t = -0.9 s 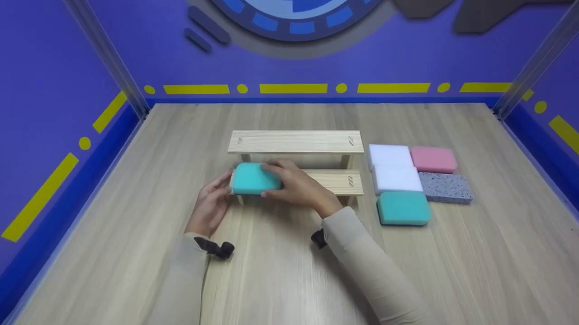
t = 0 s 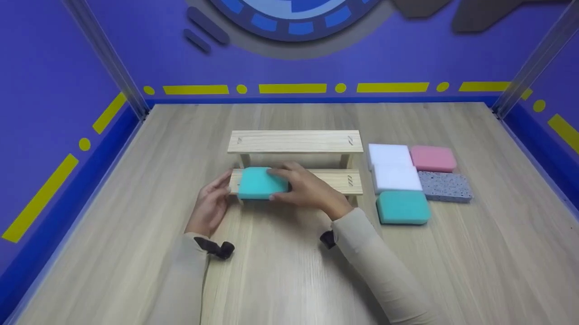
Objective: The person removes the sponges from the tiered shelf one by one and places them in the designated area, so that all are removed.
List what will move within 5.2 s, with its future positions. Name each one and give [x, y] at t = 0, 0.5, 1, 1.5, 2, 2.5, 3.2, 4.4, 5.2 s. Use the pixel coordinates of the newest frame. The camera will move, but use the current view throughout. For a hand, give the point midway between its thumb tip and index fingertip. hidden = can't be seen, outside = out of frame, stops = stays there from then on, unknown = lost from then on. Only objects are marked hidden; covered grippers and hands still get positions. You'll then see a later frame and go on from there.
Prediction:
teal sponge: [263, 182] [273, 188] [283, 192] [292, 194] [304, 197] [315, 197] [341, 193] [389, 188] [418, 187]
right hand: [273, 188] [281, 192] [292, 196] [302, 198] [313, 201] [324, 201] [351, 197] [397, 193] [427, 192]

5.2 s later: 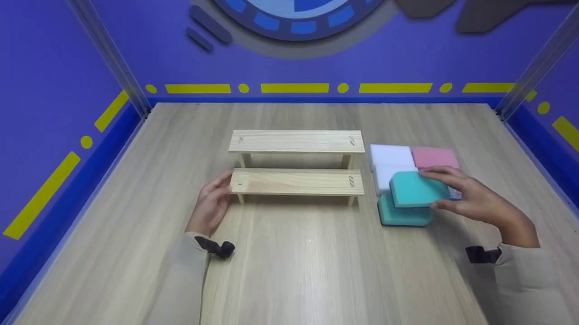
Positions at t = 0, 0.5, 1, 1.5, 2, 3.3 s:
teal sponge: [420, 189] [438, 192] [449, 197] [454, 202] [462, 202] [461, 212]
right hand: [429, 193] [446, 197] [455, 200] [461, 204] [469, 205] [466, 215]

